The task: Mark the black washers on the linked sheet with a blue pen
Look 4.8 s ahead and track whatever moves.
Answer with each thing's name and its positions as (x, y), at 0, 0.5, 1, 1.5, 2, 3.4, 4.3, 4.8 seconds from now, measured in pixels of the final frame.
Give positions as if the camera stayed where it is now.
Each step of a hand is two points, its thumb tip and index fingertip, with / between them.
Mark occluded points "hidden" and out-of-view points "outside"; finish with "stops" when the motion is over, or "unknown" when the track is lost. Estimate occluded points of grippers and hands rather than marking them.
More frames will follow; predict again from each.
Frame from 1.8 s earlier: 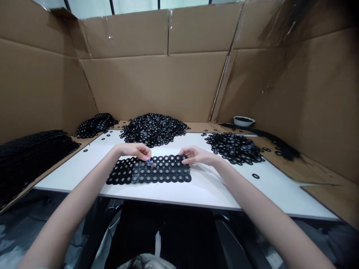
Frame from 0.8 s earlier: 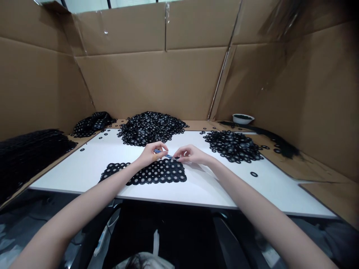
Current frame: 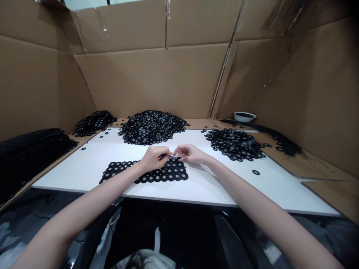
blue pen: (166, 155) (165, 154) (166, 155) (168, 158) (166, 156) (168, 160) (157, 151) (159, 154)
left hand: (168, 155)/(170, 158) (173, 156)/(172, 147) (175, 157)/(175, 157) (175, 159)/(173, 163) (175, 157)/(173, 159) (178, 163)/(176, 166) (170, 156)/(165, 155) (169, 157)/(166, 159)
right hand: (183, 160)/(176, 157) (182, 160)/(176, 157) (183, 160)/(177, 157) (183, 160)/(178, 157) (181, 162)/(178, 155) (184, 165)/(176, 158) (175, 153)/(176, 160) (177, 160)/(176, 161)

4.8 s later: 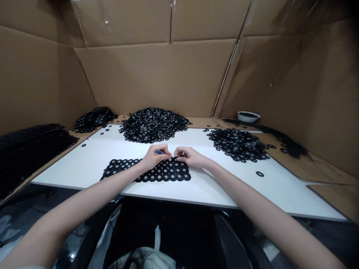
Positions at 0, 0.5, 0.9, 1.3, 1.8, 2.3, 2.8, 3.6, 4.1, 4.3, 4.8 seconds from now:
blue pen: (160, 152) (163, 156) (154, 150) (154, 150) (155, 153) (155, 151) (153, 150) (151, 148) (153, 149) (153, 149) (149, 146)
left hand: (172, 156)/(168, 157) (173, 159)/(169, 162) (168, 155)/(163, 155) (167, 154)/(162, 155) (166, 157)/(163, 159) (167, 157)/(163, 157) (168, 154)/(162, 154) (166, 152)/(160, 152) (166, 153)/(161, 153) (167, 154)/(162, 153) (164, 151)/(158, 150)
right hand: (179, 159)/(178, 160) (179, 159)/(179, 159) (175, 157)/(174, 158) (170, 156)/(171, 159) (172, 157)/(171, 160) (172, 155)/(174, 160) (175, 165)/(175, 160) (183, 167)/(184, 161) (179, 160)/(182, 161) (177, 165)/(180, 162) (177, 165)/(180, 162)

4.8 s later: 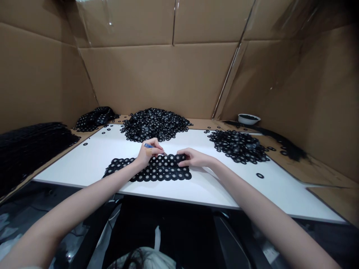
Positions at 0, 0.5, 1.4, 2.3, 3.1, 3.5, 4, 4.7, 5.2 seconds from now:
blue pen: (150, 146) (163, 156) (168, 162) (159, 155) (169, 159) (169, 160) (169, 161) (171, 161) (160, 153)
left hand: (165, 151)/(159, 150) (173, 160)/(171, 161) (175, 164)/(175, 168) (173, 160)/(168, 160) (181, 165)/(177, 164) (180, 167)/(178, 167) (180, 168)/(178, 169) (183, 169)/(181, 169) (172, 158)/(168, 159)
right hand: (178, 166)/(181, 163) (178, 166)/(178, 162) (178, 166)/(178, 164) (186, 170)/(185, 162) stops

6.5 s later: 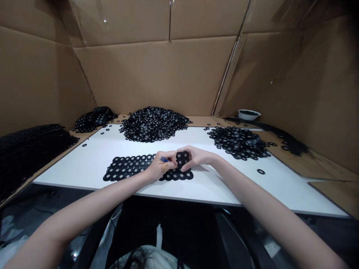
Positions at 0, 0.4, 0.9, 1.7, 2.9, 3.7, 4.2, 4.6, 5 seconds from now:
left hand: (176, 165)/(173, 167) (181, 159)/(183, 160) (179, 155)/(174, 169) (181, 159)/(169, 171) (180, 157)/(171, 170) (181, 154)/(176, 166) (174, 146)/(176, 155) (174, 148)/(175, 158) (176, 150)/(176, 161)
right hand: (183, 172)/(180, 164) (183, 172)/(178, 163) (183, 173)/(177, 165) (183, 173)/(182, 164) (183, 174)/(176, 165) (179, 165)/(176, 155) (179, 165)/(176, 156) (179, 165)/(178, 158) (180, 164)/(179, 159)

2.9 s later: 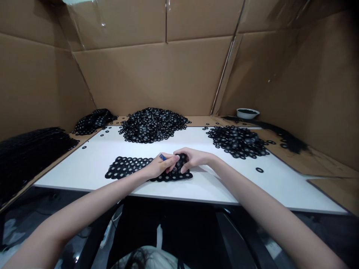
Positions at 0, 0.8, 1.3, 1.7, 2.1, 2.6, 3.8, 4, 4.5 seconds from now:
left hand: (178, 157)/(170, 170) (179, 154)/(175, 166) (172, 146)/(175, 155) (172, 148)/(174, 158) (174, 150)/(175, 161) (173, 148)/(173, 159) (174, 158)/(173, 159) (170, 156)/(169, 158) (181, 163)/(181, 164)
right hand: (182, 174)/(176, 165) (178, 165)/(175, 155) (178, 165)/(175, 156) (178, 165)/(177, 158) (179, 164)/(178, 159) (179, 163)/(177, 156) (189, 174)/(177, 159) (189, 174)/(183, 160) (190, 174)/(181, 164)

